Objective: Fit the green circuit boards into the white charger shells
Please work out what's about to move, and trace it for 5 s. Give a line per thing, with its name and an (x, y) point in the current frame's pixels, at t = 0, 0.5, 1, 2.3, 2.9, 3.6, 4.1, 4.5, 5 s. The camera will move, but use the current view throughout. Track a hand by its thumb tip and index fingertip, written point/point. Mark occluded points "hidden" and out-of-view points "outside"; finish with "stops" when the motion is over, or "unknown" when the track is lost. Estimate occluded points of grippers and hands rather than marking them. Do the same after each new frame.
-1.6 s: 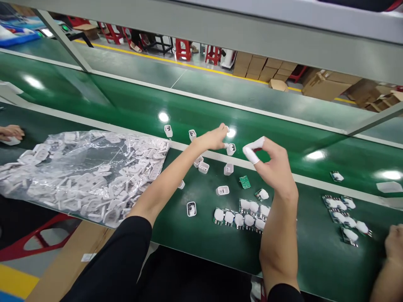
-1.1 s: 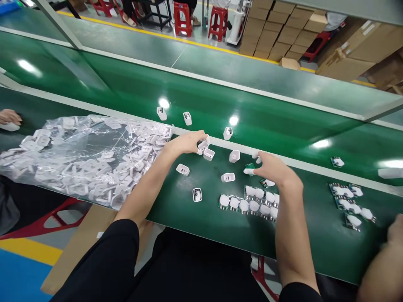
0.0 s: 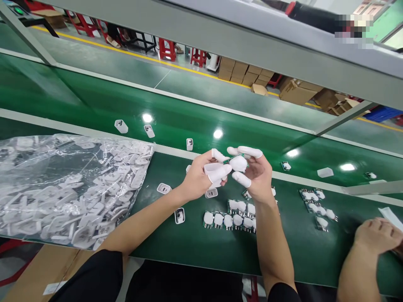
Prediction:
white charger shell: (214, 171) (217, 167) (226, 169) (227, 171) (228, 168) (238, 169) (236, 167) (232, 168) (233, 164)
green circuit board: (238, 164) (250, 158) (243, 168) (236, 179) (227, 180) (224, 180) (219, 172) (217, 170) (216, 165)
left hand: (233, 167)/(224, 167) (228, 173)/(220, 155) (236, 176)/(232, 163) (222, 170)/(225, 160) (228, 172)/(224, 162) (229, 173)/(225, 164) (228, 171)/(222, 166) (219, 173)/(218, 169) (214, 170)/(218, 164)
right hand: (230, 179)/(240, 151) (250, 157)/(254, 149) (250, 149)/(244, 162) (225, 194)/(245, 170) (217, 196)/(235, 171) (214, 191)/(233, 170) (210, 192)/(226, 175) (208, 186)/(215, 181) (213, 177)/(215, 172)

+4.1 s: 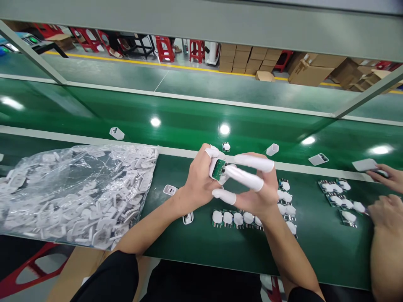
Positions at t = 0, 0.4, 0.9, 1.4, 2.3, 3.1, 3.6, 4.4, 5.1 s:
white charger shell: (217, 169) (216, 169) (213, 165) hidden (158, 139) (109, 132) stops
green circuit board: (219, 170) (218, 169) (217, 162) hidden hidden hidden hidden hidden hidden
white charger shell: (272, 149) (272, 149) (272, 149) (272, 149) (272, 149) (272, 149) (208, 156) (188, 142) (222, 168)
green circuit board: (226, 147) (226, 147) (226, 147) (226, 147) (226, 147) (185, 143) (216, 171) (272, 145) (254, 169)
left hand: (230, 168)/(222, 164) (221, 171)/(218, 167) (216, 168)/(218, 162) (204, 135)/(207, 143) (172, 138)/(168, 136) (188, 147)/(185, 133) (217, 177)/(217, 153) (203, 147)/(189, 134) (234, 169)/(230, 158)
right hand: (211, 192)/(224, 174) (210, 185)/(216, 180) (215, 175)/(215, 171) (254, 154)/(250, 149) (245, 153)/(241, 153) (234, 158)/(232, 152) (215, 178)/(214, 159) (267, 150)/(269, 134) (242, 182)/(259, 156)

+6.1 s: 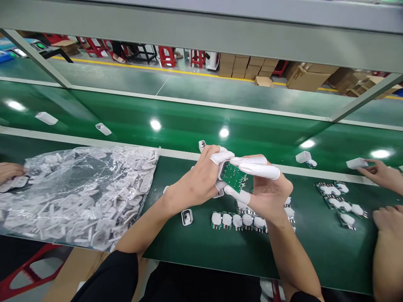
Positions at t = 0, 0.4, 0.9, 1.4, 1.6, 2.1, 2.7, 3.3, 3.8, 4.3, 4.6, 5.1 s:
white charger shell: (224, 170) (223, 170) (225, 171) (223, 170) (223, 169) (190, 146) (183, 142) (106, 136) stops
green circuit board: (234, 176) (233, 176) (230, 174) (226, 169) hidden hidden hidden hidden hidden hidden hidden hidden
white charger shell: (166, 190) (166, 190) (166, 190) (166, 190) (166, 190) (166, 190) (166, 190) (166, 190) (160, 170) (163, 132) stops
white charger shell: (303, 157) (303, 157) (303, 157) (303, 157) (303, 157) (303, 157) (303, 157) (303, 157) (303, 157) (303, 157) (202, 152) (209, 167)
left hand: (227, 175)/(236, 160) (224, 174)/(236, 161) (222, 174)/(235, 162) (226, 173)/(234, 158) (233, 180)/(238, 157) (196, 129)/(201, 137) (197, 146)/(188, 140) (186, 134)/(176, 125) (164, 117)/(172, 116) (196, 132)/(194, 125) (195, 135)/(194, 125) (190, 138)/(192, 124)
right hand: (225, 189)/(244, 169) (225, 187)/(242, 168) (223, 180)/(235, 160) (222, 178)/(226, 173) (232, 171)/(231, 161) (260, 160)/(247, 154) (235, 161)/(230, 158) (214, 172)/(214, 170) (177, 173)/(177, 164) (224, 144)/(226, 136) (219, 156)/(215, 148) (224, 151)/(218, 144)

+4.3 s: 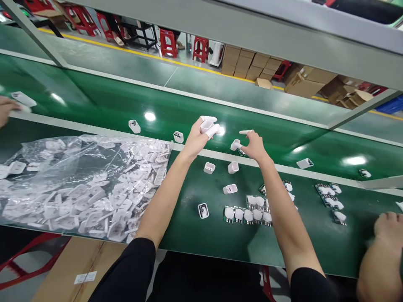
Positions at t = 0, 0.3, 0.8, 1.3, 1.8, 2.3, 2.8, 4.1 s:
white charger shell: (207, 126) (207, 125) (207, 123) (212, 124) (243, 140) (283, 159) (286, 161) (271, 163)
green circuit board: (242, 152) (242, 152) (242, 152) (227, 145) (285, 142) (318, 168) (309, 169) (310, 170)
white charger shell: (236, 144) (226, 149) (222, 164) stops
left hand: (220, 128)/(216, 121) (218, 131)/(215, 121) (213, 133)/(213, 120) (214, 136)/(216, 126) (240, 154)/(239, 143) (251, 174)/(275, 152) (255, 179)/(287, 153) (254, 183)/(275, 153)
right hand: (237, 142)/(239, 134) (231, 153)/(228, 145) (235, 149)/(229, 142) (226, 148)/(226, 145) (261, 150)/(258, 136) (276, 186)/(309, 160) (264, 190)/(292, 163) (262, 187)/(291, 163)

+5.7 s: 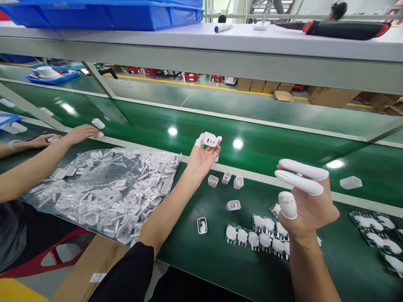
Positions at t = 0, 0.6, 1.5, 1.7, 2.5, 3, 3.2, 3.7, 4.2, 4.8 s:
white charger shell: (210, 139) (199, 142) (181, 147) stops
white charger shell: (213, 180) (213, 180) (213, 180) (211, 181) (212, 174) (240, 168) (244, 172) (243, 174) (244, 174) (247, 176)
green circuit board: (365, 184) (365, 184) (365, 184) (256, 166) (245, 169) (281, 168) (271, 189) (256, 187) stops
right hand: (275, 188)/(279, 174) (271, 181)/(271, 172) (266, 166)/(266, 156) (262, 167)/(260, 160) (249, 158)/(253, 159) (277, 178)/(283, 153) (256, 205)/(280, 178) (244, 196)/(266, 178) (243, 197)/(266, 178) (242, 196)/(261, 177)

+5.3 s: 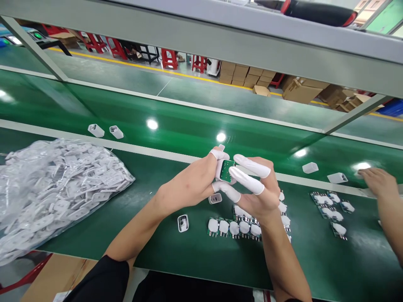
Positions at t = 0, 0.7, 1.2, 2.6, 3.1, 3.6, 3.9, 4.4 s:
white charger shell: (222, 169) (222, 169) (221, 168) (176, 132) (160, 129) (149, 125) (168, 141) (159, 139)
white charger shell: (221, 148) (221, 148) (221, 148) (221, 148) (221, 148) (206, 140) (200, 137) (226, 157)
left hand: (227, 180)/(224, 167) (224, 178)/(225, 170) (224, 174)/(226, 165) (168, 118)/(188, 125) (155, 121)/(164, 123) (159, 127)/(151, 121) (175, 146)/(169, 138) (201, 182)/(205, 164)
right hand: (221, 184)/(227, 177) (224, 178)/(223, 171) (224, 177)/(223, 175) (235, 169)/(236, 161) (178, 142)/(180, 138) unknown

